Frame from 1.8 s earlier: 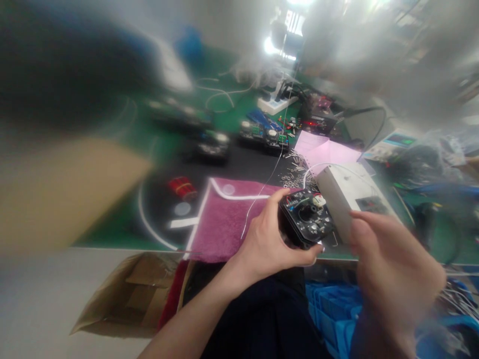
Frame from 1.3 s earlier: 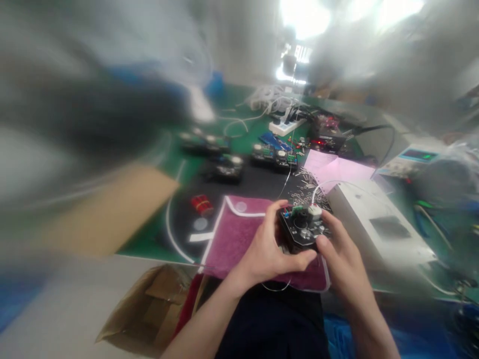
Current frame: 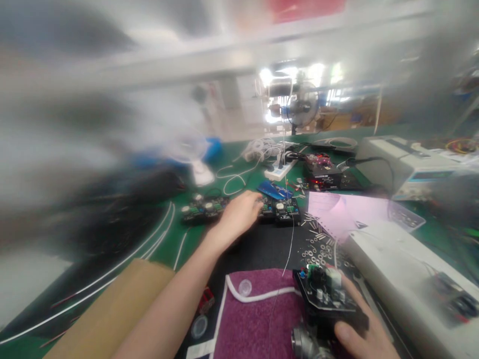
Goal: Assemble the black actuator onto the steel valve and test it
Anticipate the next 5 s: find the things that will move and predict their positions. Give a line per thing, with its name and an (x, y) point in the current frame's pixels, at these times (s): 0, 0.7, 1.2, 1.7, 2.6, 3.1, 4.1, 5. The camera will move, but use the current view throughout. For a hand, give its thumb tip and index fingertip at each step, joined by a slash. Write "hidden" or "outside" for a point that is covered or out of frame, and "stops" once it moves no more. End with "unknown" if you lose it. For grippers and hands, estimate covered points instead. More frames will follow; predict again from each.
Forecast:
black actuator with steel valve: (323, 314) (328, 315) (328, 305) (313, 290) (311, 290) (309, 292) stops
left hand: (264, 203)/(263, 198) (307, 252)/(303, 227) (333, 317)/(328, 266) (306, 266)/(311, 258) (307, 270)/(312, 265) (304, 269)/(311, 268) stops

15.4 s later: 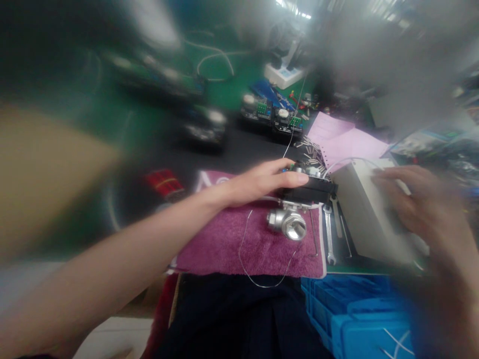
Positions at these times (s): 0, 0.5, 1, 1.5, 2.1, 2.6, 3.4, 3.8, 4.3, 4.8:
black actuator with steel valve: (301, 198) (307, 205) (322, 218) (321, 217) (302, 192) (303, 192) (306, 211) stops
left hand: (306, 178)/(309, 180) (317, 215)/(309, 180) (334, 229)/(313, 194) (324, 236)/(328, 186) (308, 201)/(298, 164) (307, 202)/(297, 164) (307, 226)/(312, 177) (307, 225)/(310, 177) (306, 226)/(311, 176) (306, 230)/(316, 179)

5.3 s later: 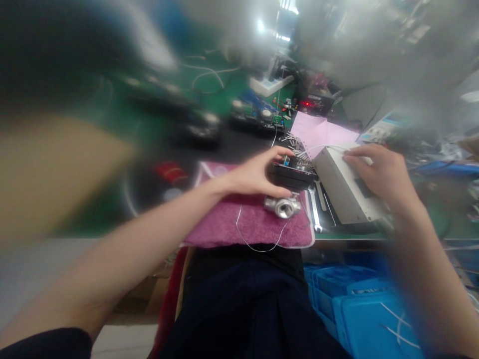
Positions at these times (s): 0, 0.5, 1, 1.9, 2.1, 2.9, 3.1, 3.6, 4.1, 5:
black actuator with steel valve: (290, 184) (289, 186) (290, 185) (289, 185) (289, 185) (289, 185) (289, 185) (290, 192) (285, 191) (273, 184)
left hand: (289, 198)/(297, 157) (289, 198)/(293, 159) (290, 199)/(294, 160) (290, 198)/(294, 160) (290, 199)/(294, 160) (290, 198)/(294, 159) (289, 198)/(294, 159) (285, 210)/(303, 167) (285, 203)/(300, 163) (254, 189)/(276, 156)
right hand: (351, 159)/(346, 157) (350, 160)/(346, 157) (349, 160)/(346, 158) (349, 158)/(346, 157) (349, 159)/(347, 157) (349, 158)/(347, 157) (349, 159)/(347, 157) (358, 156)/(350, 154) (341, 181)/(336, 171) (275, 167)/(282, 159)

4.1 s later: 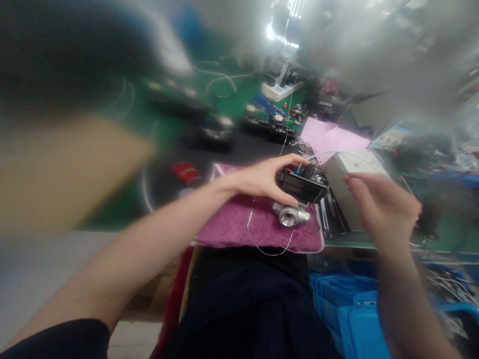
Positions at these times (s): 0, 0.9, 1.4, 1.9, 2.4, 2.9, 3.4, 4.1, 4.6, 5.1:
black actuator with steel valve: (299, 194) (287, 187) (296, 192) (299, 189) (299, 187) (299, 189) (301, 184) (298, 188) (296, 190) (293, 190)
left hand: (298, 207)/(313, 167) (268, 192)/(289, 160) (286, 202)/(306, 167) (290, 197)/(304, 165) (289, 197)/(305, 165) (293, 195)/(299, 158) (300, 181)/(294, 156) (293, 192)/(296, 165) (292, 194)/(299, 165) (288, 198)/(294, 162)
right hand: (356, 188)/(350, 177) (290, 171)/(296, 163) (327, 176)/(309, 168) (310, 181)/(307, 168) (310, 180)/(307, 169) (315, 177)/(307, 169) (319, 169)/(303, 171) (310, 175)/(304, 171) stops

